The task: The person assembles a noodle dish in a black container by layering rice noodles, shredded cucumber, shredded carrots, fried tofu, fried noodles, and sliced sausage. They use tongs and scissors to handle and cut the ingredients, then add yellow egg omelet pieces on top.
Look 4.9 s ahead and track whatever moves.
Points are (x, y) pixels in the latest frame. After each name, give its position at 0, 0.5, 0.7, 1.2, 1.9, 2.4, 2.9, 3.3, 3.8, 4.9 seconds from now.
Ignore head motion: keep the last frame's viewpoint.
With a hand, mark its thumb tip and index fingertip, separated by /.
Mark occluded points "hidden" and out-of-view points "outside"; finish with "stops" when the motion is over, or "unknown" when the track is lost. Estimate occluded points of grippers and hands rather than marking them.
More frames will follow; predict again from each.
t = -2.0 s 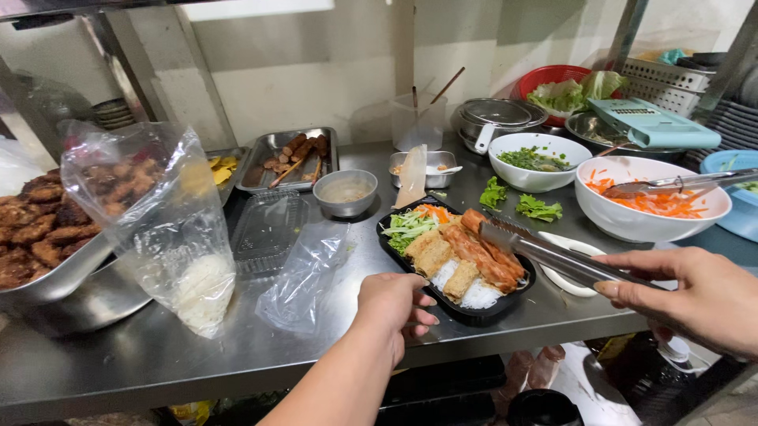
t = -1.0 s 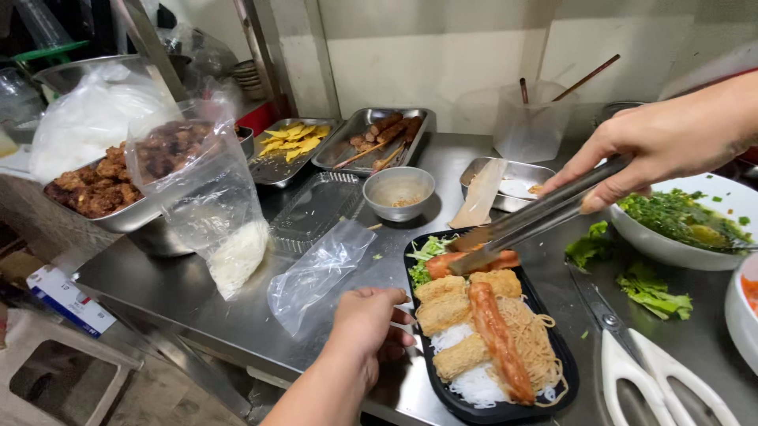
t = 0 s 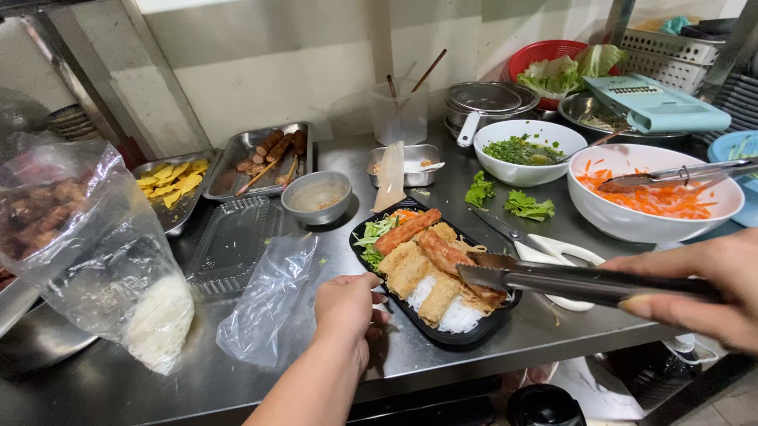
metal tongs: (574, 280) (504, 116) (446, 143) (436, 154) (348, 84) (237, 241) (296, 224) stops
black takeaway container: (435, 272) (435, 272) (435, 272) (435, 272) (435, 272) (435, 272) (441, 262) (450, 263) (464, 269) (464, 269)
sausage slice: (456, 263) (410, 163) (394, 209) (397, 220) (409, 217) stops
fried tofu piece: (438, 234) (438, 234) (438, 234) (438, 234) (438, 234) (438, 234) (438, 234) (438, 234) (438, 234) (456, 267)
left hand: (376, 280)/(374, 285) (370, 271)/(367, 278) (366, 270)/(364, 276) (366, 267)/(361, 275) (362, 277)/(358, 284) (382, 286)/(385, 290) (388, 270)/(398, 280) (400, 269)/(400, 272) (390, 266)/(366, 266) (479, 333)/(444, 305)
right hand: (656, 316)/(629, 281) (562, 107)/(533, 96) (485, 121)/(458, 120) (461, 138)/(437, 144) (389, 93)/(383, 108) (252, 241)/(251, 204) (503, 250)/(501, 263) (511, 259)/(503, 261) (505, 243)/(507, 241) (465, 280)/(442, 255)

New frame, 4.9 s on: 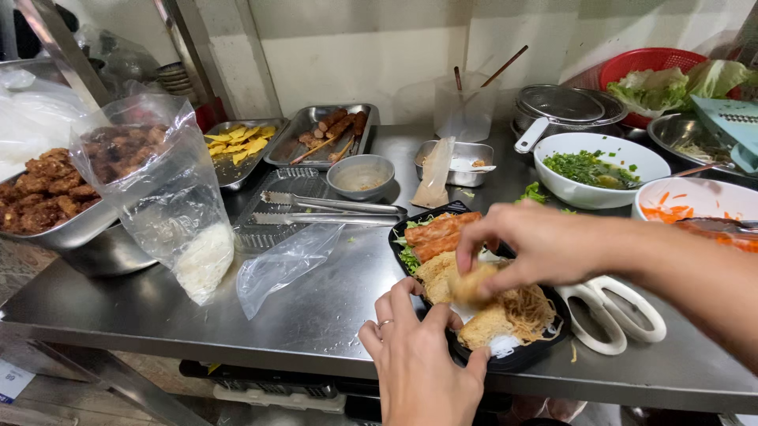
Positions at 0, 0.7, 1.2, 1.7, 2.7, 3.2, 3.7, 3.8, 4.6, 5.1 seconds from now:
fried tofu piece: (476, 284) (477, 304) (469, 303) stops
bunch of yellow omelet pieces: (240, 140) (240, 140) (240, 140) (240, 140) (246, 140) (225, 140) (215, 113) (232, 109) (429, 140) (423, 191)
yellow omelet piece: hidden hidden hidden hidden hidden hidden (253, 128) (262, 123) (528, 175) (493, 243)
left hand: (486, 359)/(455, 320) (498, 360)/(451, 301) (395, 245)/(373, 226) unknown
right hand: (484, 300)/(467, 268) (504, 281)/(501, 267) (465, 183)/(460, 178) (311, 126)/(311, 119) (252, 133)/(266, 131) (244, 150)/(255, 148) (247, 121)/(255, 126) (256, 116)/(265, 120) (514, 175)/(512, 173) (502, 251)/(500, 240)

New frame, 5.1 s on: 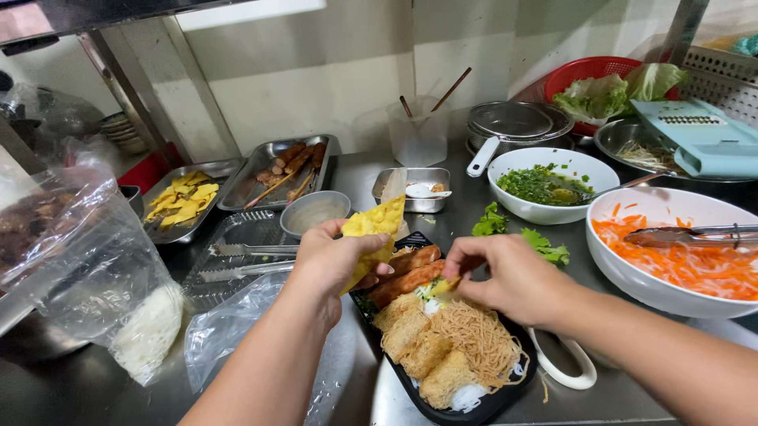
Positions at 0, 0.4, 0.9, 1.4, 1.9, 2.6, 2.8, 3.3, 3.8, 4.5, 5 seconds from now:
bunch of yellow omelet pieces: (373, 234) (389, 237) (397, 235) (413, 271) (377, 262) (409, 269) (409, 272) (427, 259) (392, 266) (456, 283) (458, 288)
yellow omelet piece: (444, 286) (439, 300) (439, 300) (433, 304) stops
yellow omelet piece: hidden hidden hidden (412, 253) (422, 275) (441, 284) (448, 285) (448, 285) (448, 285) hidden hidden
yellow omelet piece: hidden hidden hidden hidden hidden hidden hidden hidden hidden (496, 240) (503, 294)
left hand: (384, 238)/(372, 229) (397, 244)/(383, 232) (405, 242)/(394, 228) (425, 276)/(416, 265) (395, 267)/(388, 259) (427, 283)/(415, 265) (429, 283)/(421, 268) (450, 278)/(435, 256) (396, 236)/(405, 241) (470, 293)/(447, 257) (457, 308)/(451, 269)
right hand: (458, 289)/(455, 277) (451, 310)/(452, 292) (453, 328)/(455, 305) (462, 237)/(458, 246) (477, 256)/(479, 256) (491, 286)/(482, 278) (493, 293)/(481, 278) (457, 250)/(449, 247) (440, 269)/(452, 267) (533, 243)/(519, 248) (523, 292)/(513, 293)

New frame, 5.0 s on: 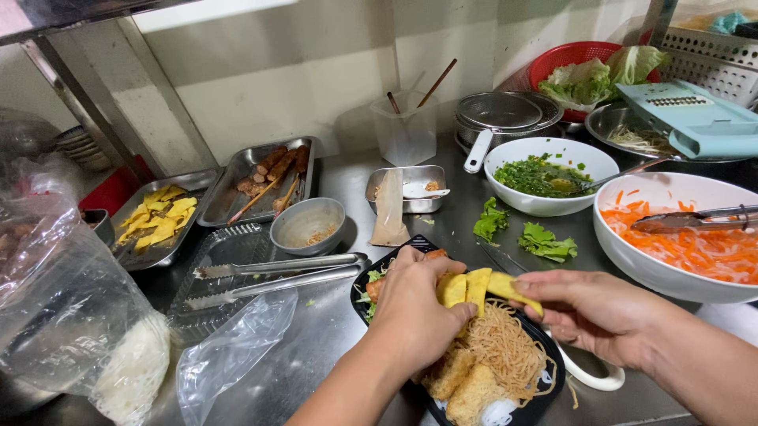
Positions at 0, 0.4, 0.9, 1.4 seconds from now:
yellow omelet piece: (512, 291) (502, 310) stops
left hand: (471, 313)/(460, 272) (453, 307)/(455, 274) (455, 286)/(470, 274) (393, 279)/(409, 254)
right hand: (532, 287)/(521, 288) (502, 299)/(504, 302) (491, 293)/(490, 295) (501, 264)/(495, 264)

